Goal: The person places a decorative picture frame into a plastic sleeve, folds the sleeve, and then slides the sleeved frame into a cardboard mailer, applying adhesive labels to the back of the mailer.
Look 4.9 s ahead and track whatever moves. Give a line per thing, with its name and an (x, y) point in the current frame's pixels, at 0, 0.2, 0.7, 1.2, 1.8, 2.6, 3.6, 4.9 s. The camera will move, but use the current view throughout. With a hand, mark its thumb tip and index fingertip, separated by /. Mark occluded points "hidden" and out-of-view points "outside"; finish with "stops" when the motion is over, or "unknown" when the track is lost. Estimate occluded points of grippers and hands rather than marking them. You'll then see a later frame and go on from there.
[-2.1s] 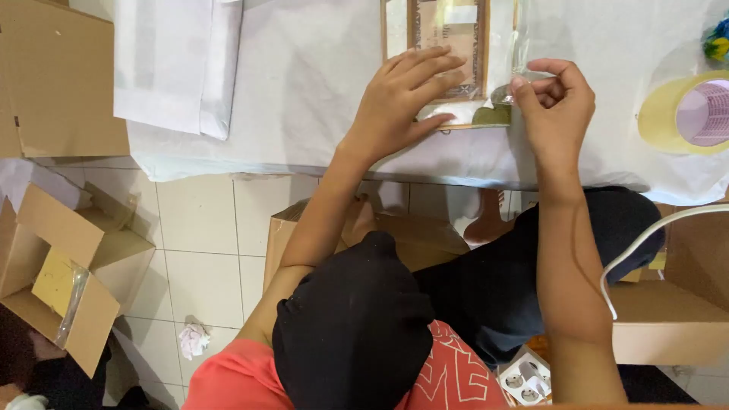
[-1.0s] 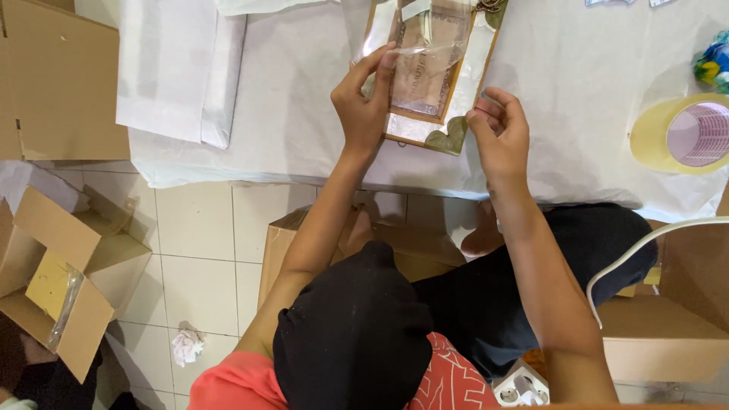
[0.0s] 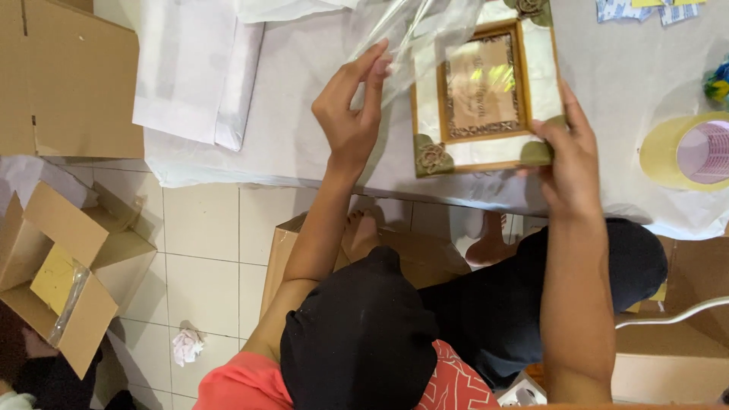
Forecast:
decorative picture frame: (483, 87) (486, 92) (494, 153) (474, 180) (480, 179) (495, 152) (485, 134) (477, 128)
clear plastic sleeve: (412, 32) (381, 29) (361, 26) (376, 25) (399, 24) (402, 27) (397, 21) (385, 22)
left hand: (381, 67)/(383, 46) (352, 65)/(350, 49) (363, 76)/(370, 50) (379, 76)/(388, 56) (385, 84)/(401, 70) (371, 83)/(382, 59) (354, 84)/(345, 58) (345, 89)/(349, 68)
right hand: (532, 124)/(555, 77) (539, 125)/(562, 79) (573, 164)/(567, 111) (552, 176)/(537, 123) (559, 177)/(546, 124) (576, 161)/(573, 104) (565, 151)/(566, 93) (555, 148)/(557, 88)

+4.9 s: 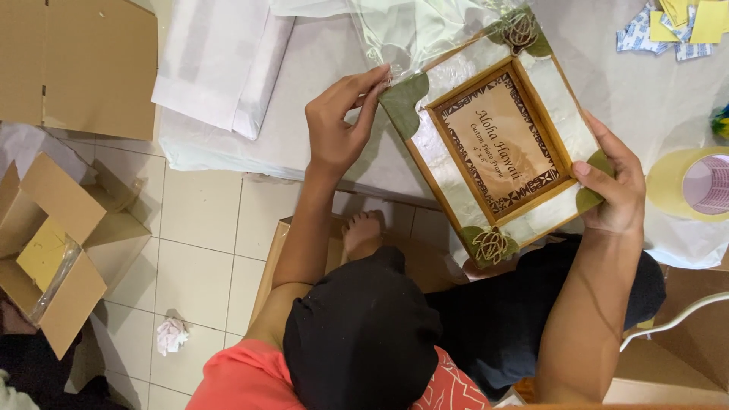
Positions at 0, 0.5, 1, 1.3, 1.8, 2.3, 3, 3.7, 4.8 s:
decorative picture frame: (500, 140) (489, 133) (492, 100) (512, 99) (513, 105) (510, 108) (511, 105) (511, 102) (501, 101)
clear plastic sleeve: (428, 27) (429, 26) (498, 17) (554, 21) (583, 3) (577, 10) (576, 10) (581, 10) (567, 7)
left hand: (380, 88)/(388, 68) (382, 90)/(379, 66) (393, 83)/(387, 60) (435, 81)/(437, 71) (421, 86)/(436, 63) (426, 60)/(416, 16) (423, 56)/(419, 33) (429, 94)/(427, 39) (407, 84)/(417, 61)
right hand: (575, 166)/(580, 110) (563, 165)/(581, 108) (524, 134)/(559, 148) (522, 126)/(545, 99) (666, 86)/(695, 55) (655, 93)/(685, 61) (654, 92)/(689, 61) (645, 94)/(671, 56) (627, 102)/(649, 65)

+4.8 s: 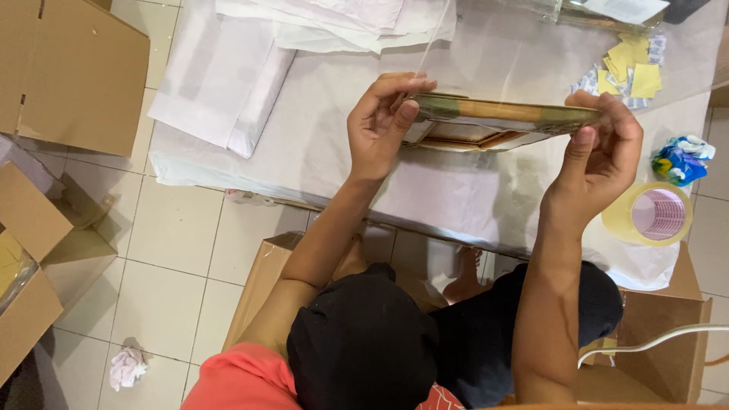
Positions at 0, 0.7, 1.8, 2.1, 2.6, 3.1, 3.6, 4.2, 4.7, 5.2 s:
left hand: (413, 103)/(421, 85) (414, 102)/(418, 91) (413, 95)/(429, 85) (418, 87)/(434, 75) (412, 89)/(424, 69) (406, 98)/(410, 80) (401, 99)/(398, 87) (414, 126)/(415, 82) (409, 113)/(413, 91) (411, 107)/(413, 83)
right hand: (588, 126)/(602, 100) (584, 133)/(600, 108) (575, 140)/(599, 113) (575, 140)/(595, 115) (574, 139)/(596, 113) (573, 139)/(594, 114) (573, 140)/(592, 111) (571, 139)/(593, 112) (578, 140)/(603, 113) (578, 136)/(603, 110)

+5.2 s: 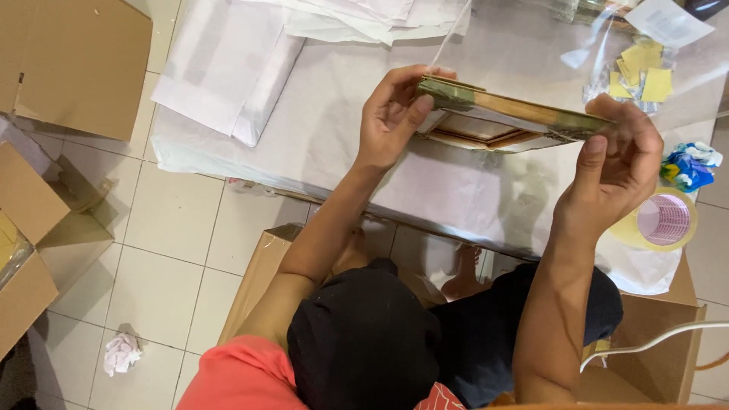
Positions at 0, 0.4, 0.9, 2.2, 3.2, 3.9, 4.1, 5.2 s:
decorative picture frame: (507, 118) (473, 100) (455, 85) (493, 115) (497, 148) (504, 148) (506, 146) (483, 179)
clear plastic sleeve: (558, 55) (603, 64) (610, 68) (663, 86) (630, 68) (600, 73) (591, 66) (513, 30)
left hand: (428, 99)/(431, 74) (396, 83)/(391, 54) (364, 91)/(380, 75) (403, 136)/(403, 121) (442, 94)/(453, 80) (446, 70)/(443, 57) (448, 66)/(445, 57) (458, 65)/(460, 55)
right hand: (598, 136)/(626, 110) (641, 133)/(668, 113) (600, 128)/(613, 113) (604, 135)/(623, 119) (649, 132)/(664, 125) (566, 149)/(628, 122) (566, 149)/(639, 110) (549, 152)/(569, 125)

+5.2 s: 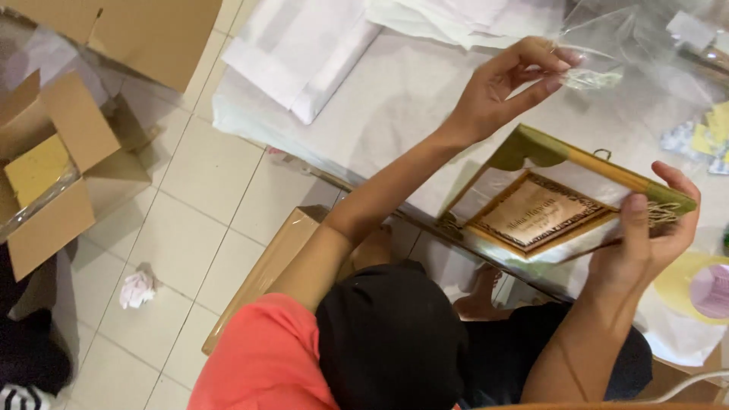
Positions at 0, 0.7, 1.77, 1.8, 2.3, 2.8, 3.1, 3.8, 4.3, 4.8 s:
decorative picture frame: (547, 207) (503, 211) (512, 200) (510, 200) (519, 195) (518, 195) (521, 192) stops
clear plastic sleeve: (632, 59) (557, 99) (562, 107) (567, 108) (582, 111) (586, 115) (590, 114) (590, 113) (586, 111) (593, 112)
left hand: (556, 85)/(562, 76) (501, 110)/(506, 92) (502, 113)/(511, 99) (501, 113)/(510, 100) (500, 108)/(510, 98) (506, 107)/(519, 96) (509, 109)/(523, 97) (515, 112)/(519, 102) stops
right hand: (633, 197)/(660, 172) (571, 179)/(571, 169) (582, 168)/(594, 167) (582, 169)/(594, 167) (597, 167)/(609, 164) (593, 165)/(622, 159) (594, 165)/(628, 158) (603, 161)/(621, 148) (624, 166)/(634, 143) (635, 139)/(639, 141)

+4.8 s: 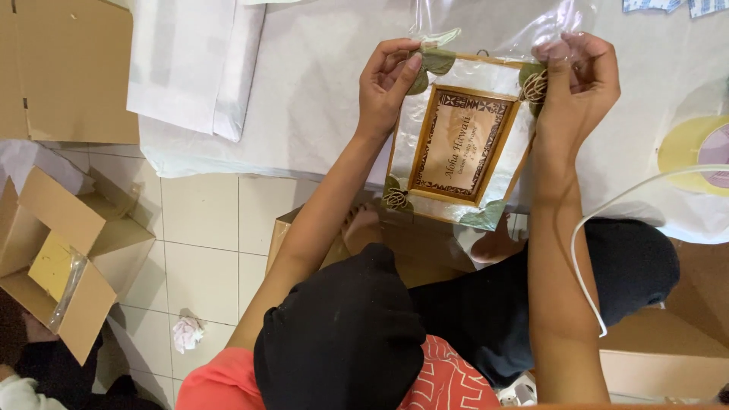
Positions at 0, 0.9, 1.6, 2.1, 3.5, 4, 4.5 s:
decorative picture frame: (462, 145) (463, 146) (463, 146) (465, 148) (481, 169) (483, 181) (468, 200)
clear plastic sleeve: (501, 27) (502, 34) (498, 32) (503, 34) (510, 23) (532, 7) (514, 15)
left hand: (418, 62)/(417, 46) (414, 61)/(415, 45) (411, 63)/(412, 48) (410, 64)/(396, 33) (456, 73)/(461, 38) (518, 86)/(534, 24) (515, 110)/(523, 25)
right hand: (557, 42)/(563, 42) (565, 61)/(540, 75) (581, 67)/(569, 86) (569, 73)/(564, 59) (547, 82)/(557, 38) (549, 69)/(562, 28) (541, 99)/(549, 42)

